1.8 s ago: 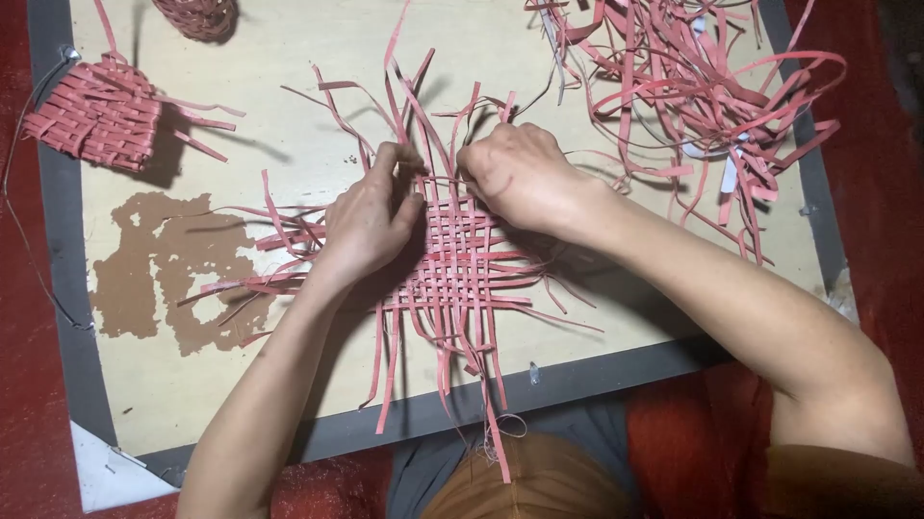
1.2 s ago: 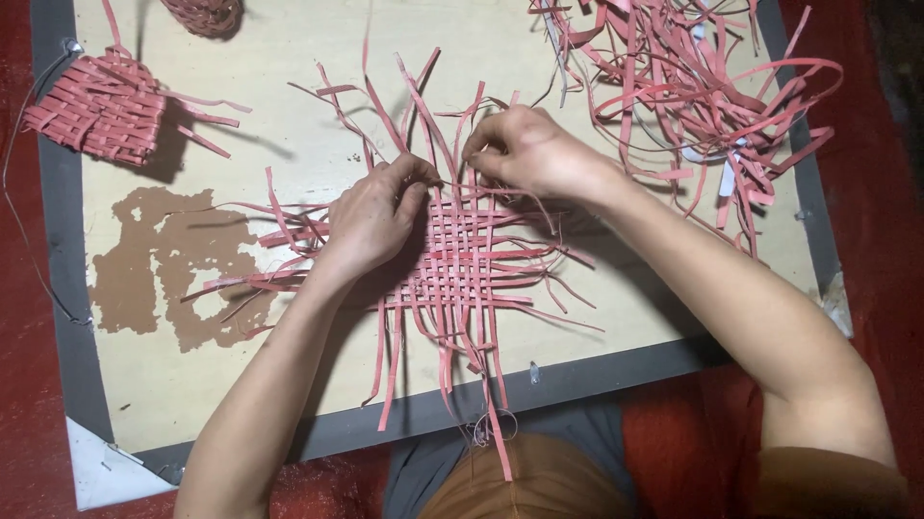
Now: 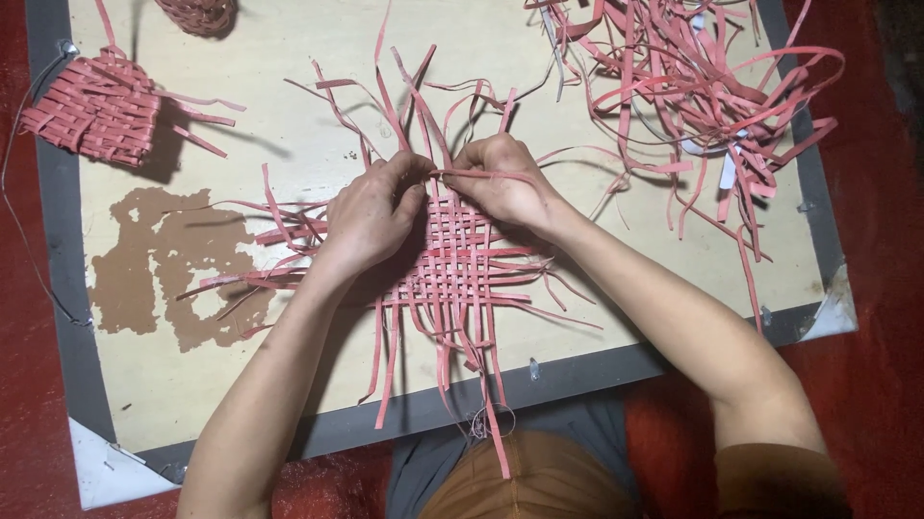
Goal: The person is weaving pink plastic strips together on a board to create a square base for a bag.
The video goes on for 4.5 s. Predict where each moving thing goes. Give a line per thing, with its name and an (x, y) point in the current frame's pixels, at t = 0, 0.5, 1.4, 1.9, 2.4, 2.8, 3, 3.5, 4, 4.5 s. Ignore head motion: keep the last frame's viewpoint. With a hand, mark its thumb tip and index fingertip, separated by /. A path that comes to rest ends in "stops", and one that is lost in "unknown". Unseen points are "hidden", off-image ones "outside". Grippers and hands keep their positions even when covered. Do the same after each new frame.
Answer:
left hand: (419, 190)/(434, 173) (424, 194)/(434, 171) (430, 199)/(440, 173) (428, 200)/(439, 187) (430, 186)/(436, 180) (421, 167)/(426, 169) (421, 177)/(439, 171) (425, 196)/(443, 177) (436, 195)/(444, 175) (449, 200)/(452, 187)
right hand: (450, 175)/(450, 182) (449, 188)/(454, 185) (450, 189)/(446, 191) (452, 184)/(448, 175) (447, 195)/(449, 187) (468, 228)/(442, 223) (461, 222)/(431, 206) (471, 202)/(457, 174) (491, 168)/(468, 154) (492, 183)/(495, 175)

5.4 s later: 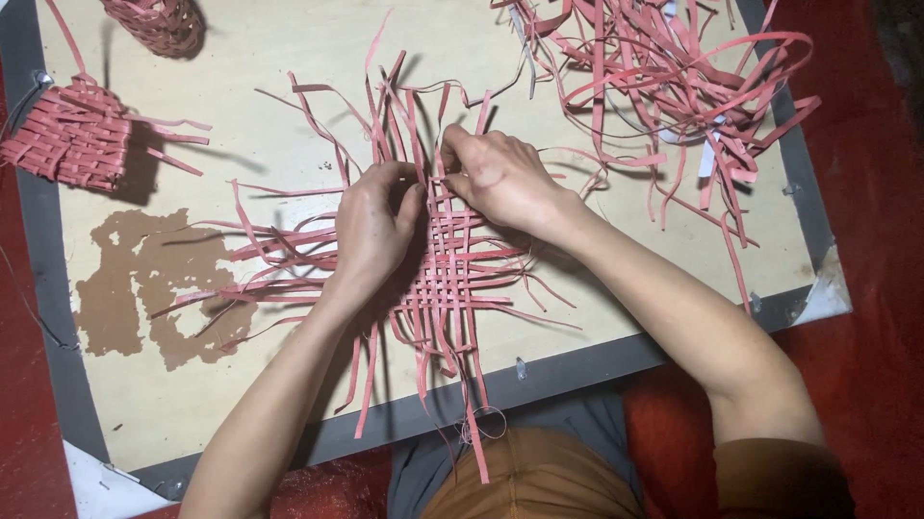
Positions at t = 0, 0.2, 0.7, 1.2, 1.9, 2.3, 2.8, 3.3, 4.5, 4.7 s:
left hand: (417, 188)/(416, 172) (416, 189)/(419, 169) (413, 195)/(424, 172) (412, 194)/(406, 167) (429, 199)/(443, 173) (428, 201)/(437, 182) (412, 211)/(413, 169) (434, 192)/(435, 181) (421, 174)/(424, 175) (421, 175)/(423, 174)
right hand: (452, 185)/(449, 165) (454, 179)/(444, 151) (450, 174)/(435, 154) (437, 162)/(433, 159) (483, 151)/(473, 150) (472, 164)/(467, 158) (447, 162)/(438, 140) (428, 144)/(435, 145) (524, 207)/(504, 165) (502, 196)/(498, 177)

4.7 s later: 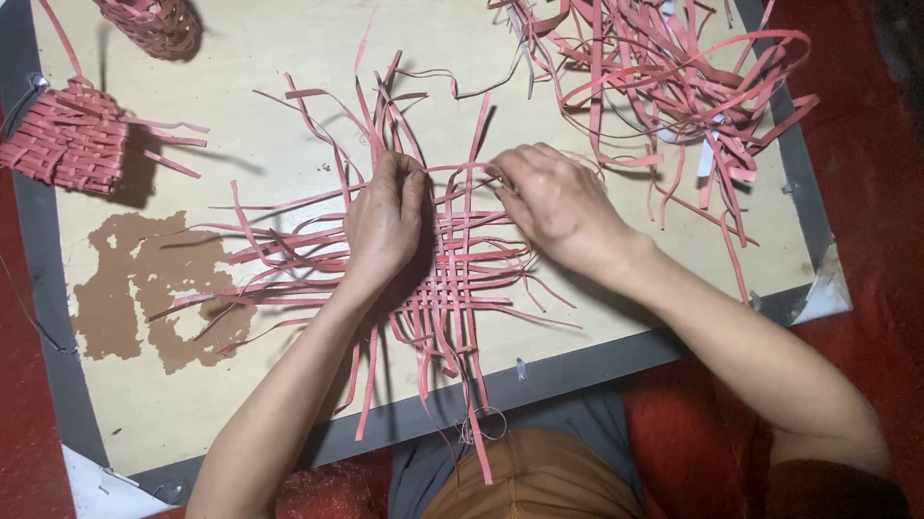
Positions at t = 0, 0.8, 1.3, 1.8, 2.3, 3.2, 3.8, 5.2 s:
pink woven square base with loose strip ends: (417, 257) (413, 259) (404, 261) (403, 254) (399, 254) (406, 252) stops
left hand: (417, 177)/(420, 176) (423, 196)/(438, 176) (352, 245)/(339, 188) (366, 235)/(347, 181) (370, 226)/(378, 178) (386, 230)/(383, 181) (373, 230)/(387, 190) (400, 248)/(390, 202)
right hand: (499, 196)/(495, 178) (473, 244)/(477, 211) (433, 267)/(434, 198) (378, 291)/(400, 223) (400, 267)/(395, 198) (418, 243)/(395, 185) (413, 241)/(401, 197) (408, 253)/(404, 218)

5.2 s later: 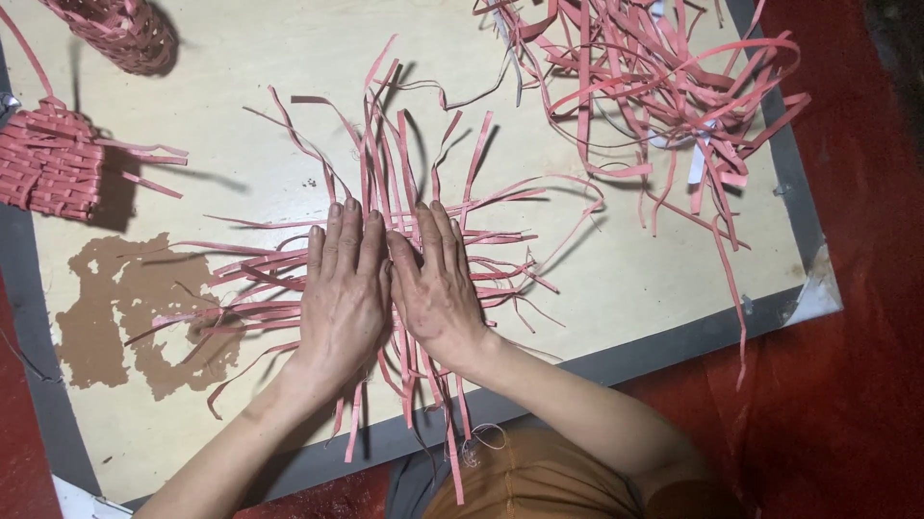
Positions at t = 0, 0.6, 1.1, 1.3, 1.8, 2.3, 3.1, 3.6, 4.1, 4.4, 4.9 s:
pink woven square base with loose strip ends: (397, 268) (421, 273) (425, 271) (423, 268) (421, 265) (422, 263) (433, 262) (429, 271) (429, 263) (425, 261) (422, 255)
left hand: (390, 265)/(378, 218) (397, 263)/(386, 218) (426, 252)/(426, 201) (424, 251)/(426, 200) (429, 243)/(419, 204) (432, 246)/(419, 204) (421, 250)/(417, 206) (344, 314)/(381, 231) (444, 276)/(409, 216) (441, 272)/(407, 213) (440, 268)/(407, 211)
right hand: (398, 271)/(393, 235) (471, 281)/(463, 239) (457, 253)/(463, 215) (457, 251)/(453, 210) (455, 247)/(447, 191) (453, 250)/(441, 192) (499, 244)/(468, 184) (489, 257)/(473, 215) (469, 232)/(464, 180) (472, 229)/(452, 183) (465, 220)/(454, 198)

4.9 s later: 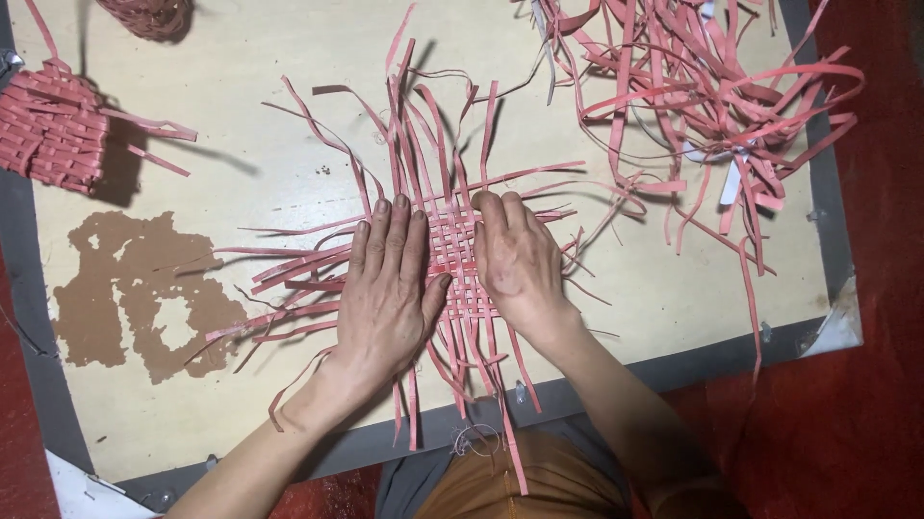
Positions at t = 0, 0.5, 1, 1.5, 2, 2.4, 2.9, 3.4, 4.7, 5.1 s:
left hand: (452, 276)/(422, 214) (453, 274)/(425, 214) (451, 274)/(424, 213) (451, 273)/(422, 211) (450, 273)/(425, 213) (452, 275)/(426, 213) (452, 274)/(424, 214) (449, 275)/(423, 218) (419, 247)/(437, 199) (429, 242)/(440, 200)
right hand: (482, 228)/(473, 204) (482, 228)/(478, 215) (487, 232)/(474, 184) (486, 232)/(463, 173) (492, 241)/(443, 192) (487, 243)/(445, 195) (476, 232)/(467, 176) (475, 228)/(470, 193) (470, 232)/(454, 195) (470, 229)/(459, 205)

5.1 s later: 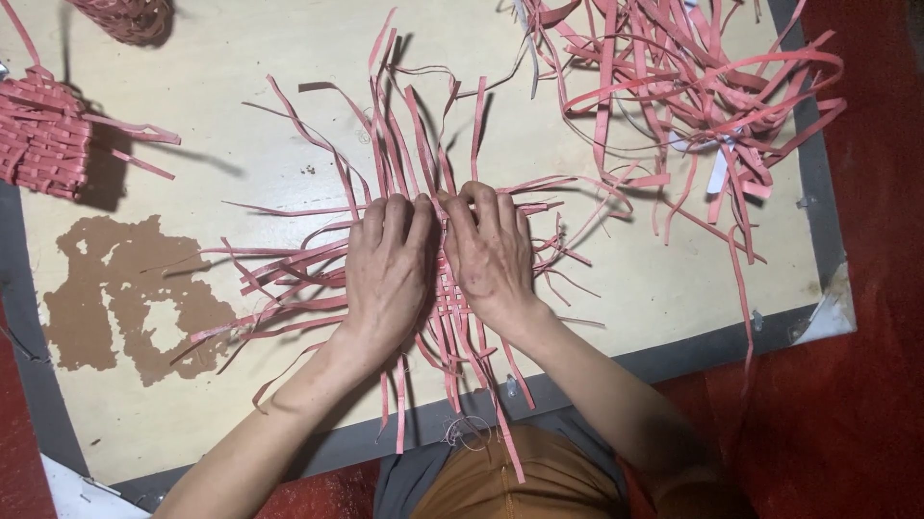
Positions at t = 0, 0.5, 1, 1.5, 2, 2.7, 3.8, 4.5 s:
left hand: (415, 240)/(425, 197) (377, 276)/(390, 212) (308, 351)/(299, 315) (451, 280)/(444, 218) (452, 274)/(446, 216) (437, 221)/(475, 178) (433, 239)/(473, 182) (440, 239)/(462, 182)
right hand: (455, 225)/(443, 202) (530, 222)/(494, 195) (533, 296)/(520, 272) (486, 275)/(485, 248) (473, 269)/(471, 241) (480, 272)/(475, 242) (485, 273)/(480, 242) (496, 279)/(480, 247)

